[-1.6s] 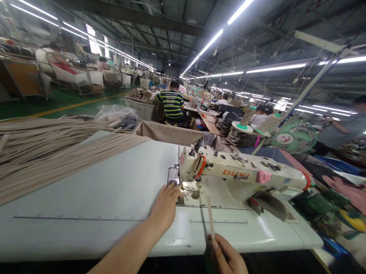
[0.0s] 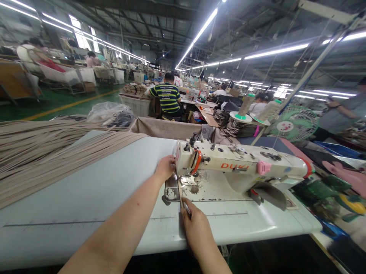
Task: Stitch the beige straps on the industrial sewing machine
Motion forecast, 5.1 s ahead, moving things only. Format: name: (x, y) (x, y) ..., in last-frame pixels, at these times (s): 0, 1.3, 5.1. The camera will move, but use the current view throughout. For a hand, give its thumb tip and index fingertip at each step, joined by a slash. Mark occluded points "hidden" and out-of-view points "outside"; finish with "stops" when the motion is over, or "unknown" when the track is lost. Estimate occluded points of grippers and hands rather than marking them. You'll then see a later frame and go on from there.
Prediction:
beige strap: (181, 198) hidden (183, 214)
metal thread snips: (187, 209) (158, 196) (199, 214)
left hand: (175, 166)/(178, 166) (139, 198)/(138, 198) (184, 214)/(181, 190)
right hand: (184, 208)/(181, 197) (158, 189)/(154, 199) (198, 214)/(193, 205)

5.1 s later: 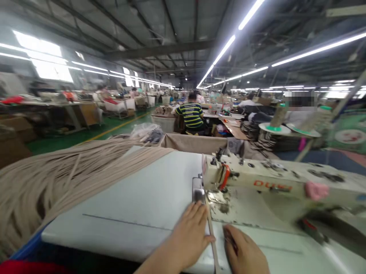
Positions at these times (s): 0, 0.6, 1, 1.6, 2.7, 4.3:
beige strap: (212, 236) (210, 221) (207, 208) hidden hidden (188, 175)
left hand: (213, 236)/(209, 208) (212, 237)/(209, 209) (212, 235)/(209, 210) (209, 223)/(208, 203) (204, 189)/(209, 187) (203, 209)/(206, 209)

